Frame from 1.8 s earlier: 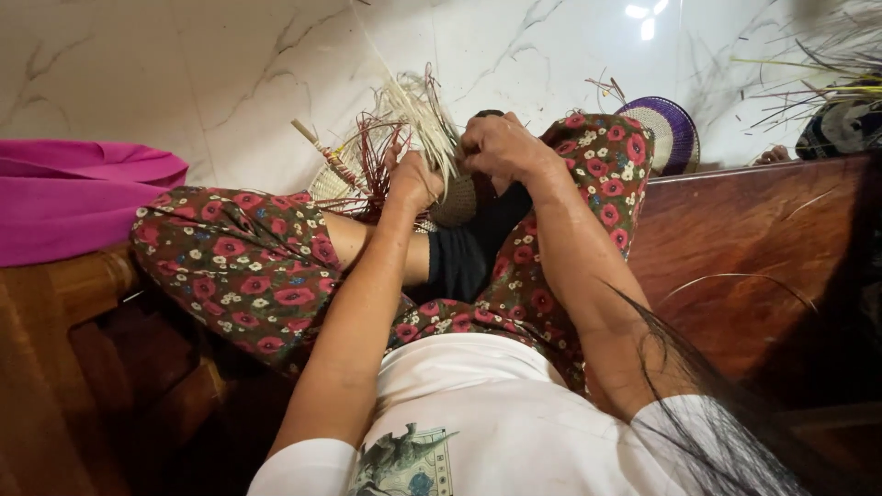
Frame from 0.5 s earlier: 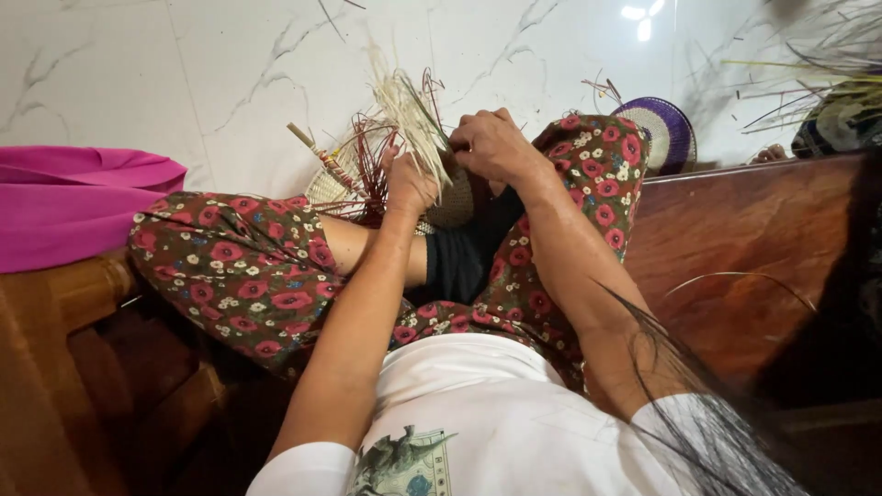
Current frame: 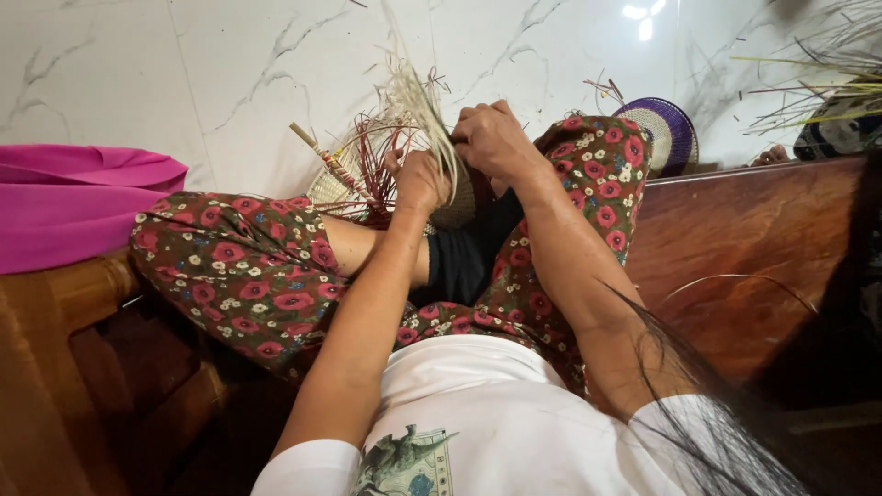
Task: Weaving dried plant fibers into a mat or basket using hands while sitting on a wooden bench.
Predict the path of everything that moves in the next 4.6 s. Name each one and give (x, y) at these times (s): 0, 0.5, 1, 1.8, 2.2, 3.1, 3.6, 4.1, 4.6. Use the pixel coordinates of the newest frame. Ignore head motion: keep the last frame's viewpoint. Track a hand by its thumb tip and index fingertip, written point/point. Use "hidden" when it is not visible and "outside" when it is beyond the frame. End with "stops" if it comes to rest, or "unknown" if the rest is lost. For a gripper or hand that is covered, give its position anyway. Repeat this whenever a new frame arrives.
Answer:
left hand: (426, 160)/(431, 162) (446, 160)/(433, 164) (455, 162)/(446, 169) (447, 151)/(450, 165) (430, 153)/(443, 169) (398, 151)/(426, 171) (406, 147)/(422, 168) (410, 152)/(428, 174) (438, 163)/(439, 161)
right hand: (458, 150)/(459, 152) (463, 157)/(461, 159) (460, 151)/(461, 151) (458, 148)/(461, 146) (460, 146)/(460, 143) (464, 134)/(456, 127) (484, 137)/(474, 140) (461, 150)/(458, 149) (470, 186)/(468, 163)

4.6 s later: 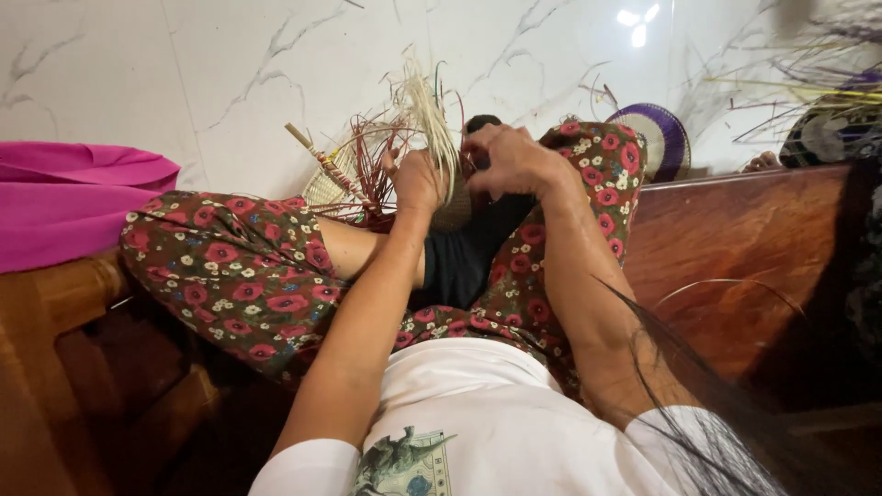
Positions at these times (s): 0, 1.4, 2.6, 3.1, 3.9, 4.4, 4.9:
partly woven straw piece with long pale fibers: (446, 176) (445, 189) (468, 190) (452, 197) (457, 193) (456, 191) (451, 188)
thin dark red fiber strand: hidden hidden hidden hidden (467, 100) (504, 89) (470, 131)
left hand: (436, 164)/(438, 162) (374, 45)/(369, 44) (440, 127)/(434, 96) (431, 129)/(441, 114) (526, 324)/(540, 308) (467, 130)/(472, 124) (470, 136)/(451, 149)
right hand: (469, 188)/(468, 164) (511, 265)/(476, 260) (504, 161)/(503, 153) (465, 131)/(460, 124) (474, 147)/(453, 138) (462, 139)/(464, 142) (470, 147)/(469, 148)

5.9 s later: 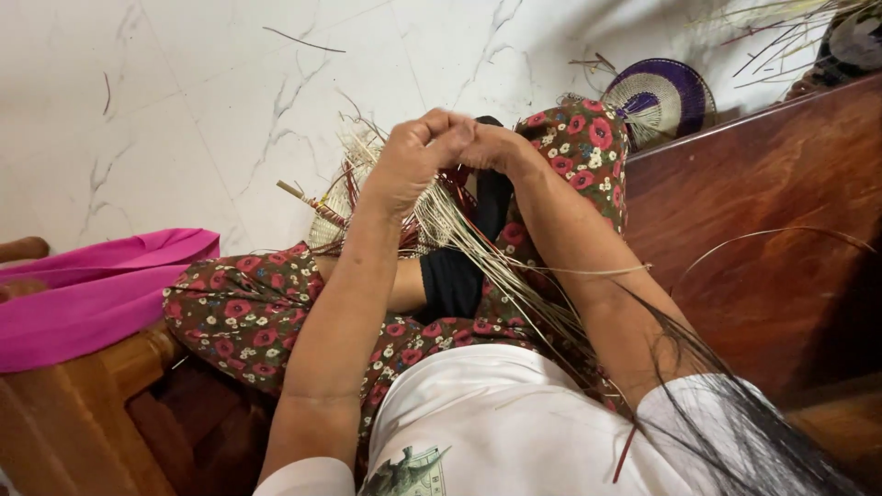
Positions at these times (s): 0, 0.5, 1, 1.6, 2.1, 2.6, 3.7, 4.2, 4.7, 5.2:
thin dark red fiber strand: (455, 163) (441, 164) (438, 157) (441, 162) (431, 159) (442, 132) (358, 177) (418, 192) stops
left hand: (466, 125)/(473, 126) (442, 141)/(428, 171) (437, 166)/(434, 177) (444, 135)/(424, 167) (434, 169)/(427, 176) (454, 140)/(433, 161) (269, 170)/(260, 168) (409, 209)/(406, 210) (405, 216)/(409, 214) (401, 217)/(407, 213)
right hand: (423, 162)/(427, 158) (442, 164)/(448, 167) (444, 174)/(442, 173) (445, 160)/(450, 164) (442, 167)/(441, 169) (445, 158)/(449, 163) (432, 186)/(433, 179) (430, 182)/(431, 180) (431, 185)/(421, 169) (430, 176)/(431, 173)

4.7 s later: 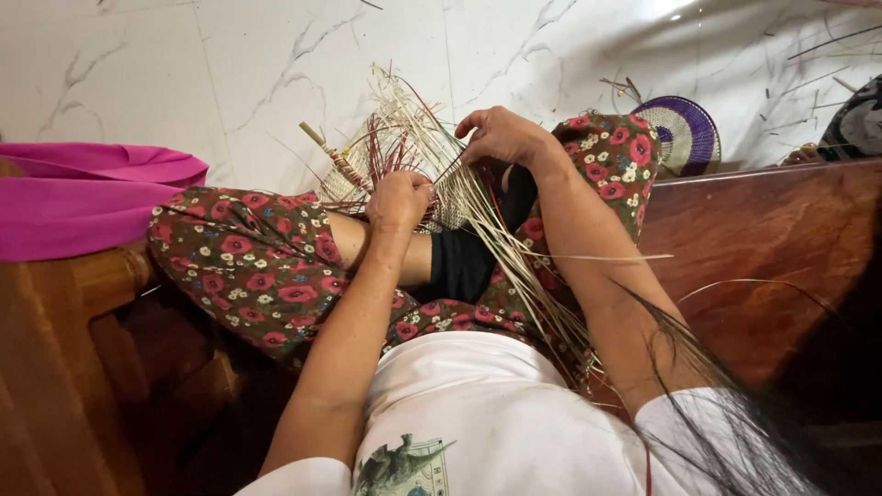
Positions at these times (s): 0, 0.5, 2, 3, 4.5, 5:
partly woven straw piece with long pale fibers: (456, 190) (458, 186) (450, 178) (443, 171) (436, 176) (436, 179)
long pale fiber strip: hidden hidden hidden hidden (346, 203) (417, 157)
left hand: (430, 187)/(433, 186) (426, 187)/(432, 185) (218, 332)/(217, 337) (426, 175)/(424, 166) (409, 184)/(404, 172) (414, 172)/(417, 165)
right hand: (467, 161)/(459, 143) (464, 153)/(465, 150) (475, 162)/(467, 132) (463, 111)/(500, 45) (430, 176)/(431, 171) (428, 176)/(443, 169)

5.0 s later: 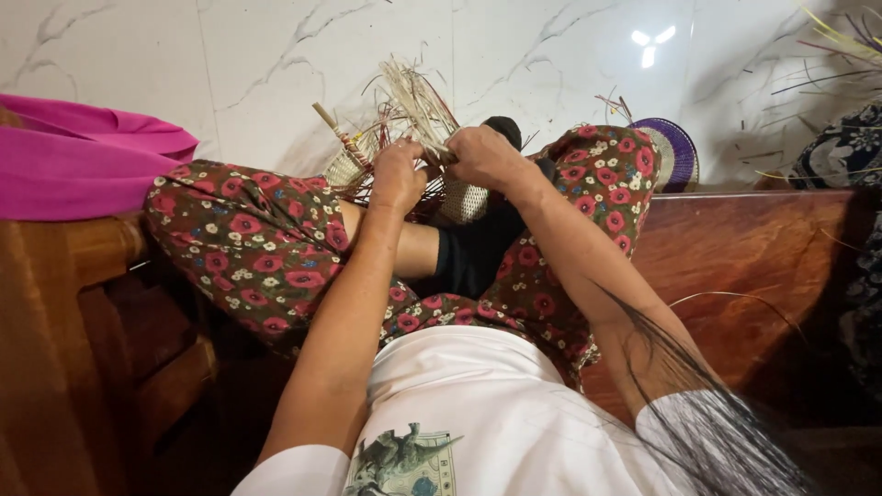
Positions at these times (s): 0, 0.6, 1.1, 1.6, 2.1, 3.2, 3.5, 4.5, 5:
long pale fiber strip: (433, 153) (386, 226) (428, 142) (396, 195) (439, 148) (416, 167) (417, 160) (377, 199) (399, 137)
left hand: (425, 168)/(428, 161) (427, 179)/(421, 171) (420, 172)/(420, 165) (419, 182)/(420, 180) (424, 175)/(412, 172) (432, 171)/(421, 175) (430, 170)/(421, 172) (433, 172)/(425, 176) (427, 175)/(430, 172)
right hand: (442, 172)/(457, 167) (448, 175)/(457, 170) (448, 171)/(454, 166) (451, 168)/(458, 166) (443, 167)/(459, 162) (451, 168)/(464, 165) (452, 158)/(467, 159) (459, 173)/(473, 173) (452, 162)/(466, 156)

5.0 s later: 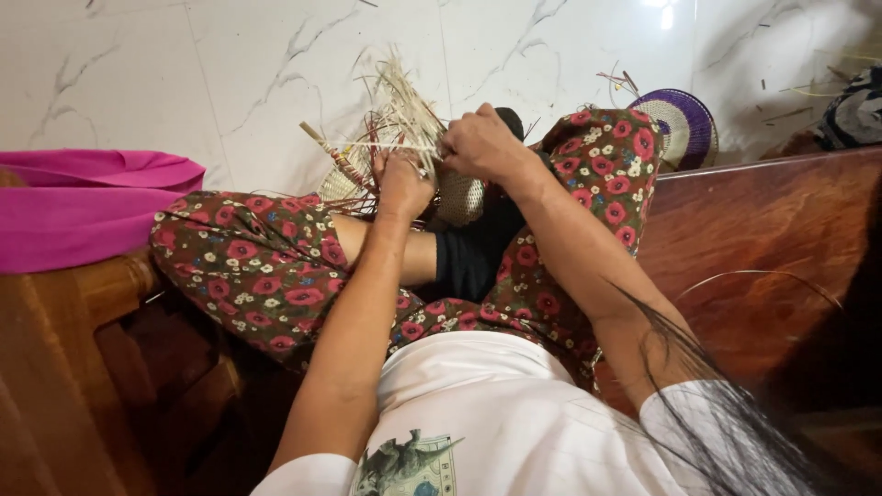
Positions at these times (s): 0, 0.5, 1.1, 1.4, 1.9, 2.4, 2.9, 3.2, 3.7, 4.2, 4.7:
long pale fiber strip: (386, 146) (365, 173) (397, 194) (361, 182) (389, 166) (401, 150) (396, 164) (360, 204) (409, 152) (422, 129) (422, 154)
left hand: (422, 179)/(425, 176) (430, 177)/(423, 172) (433, 178)/(428, 175) (421, 179)/(417, 168) (420, 168)/(416, 160) (430, 180)/(422, 184) (421, 170)/(417, 169) (417, 162)/(420, 155) (431, 178)/(417, 167) (428, 164)/(423, 176) (423, 171)/(421, 169)

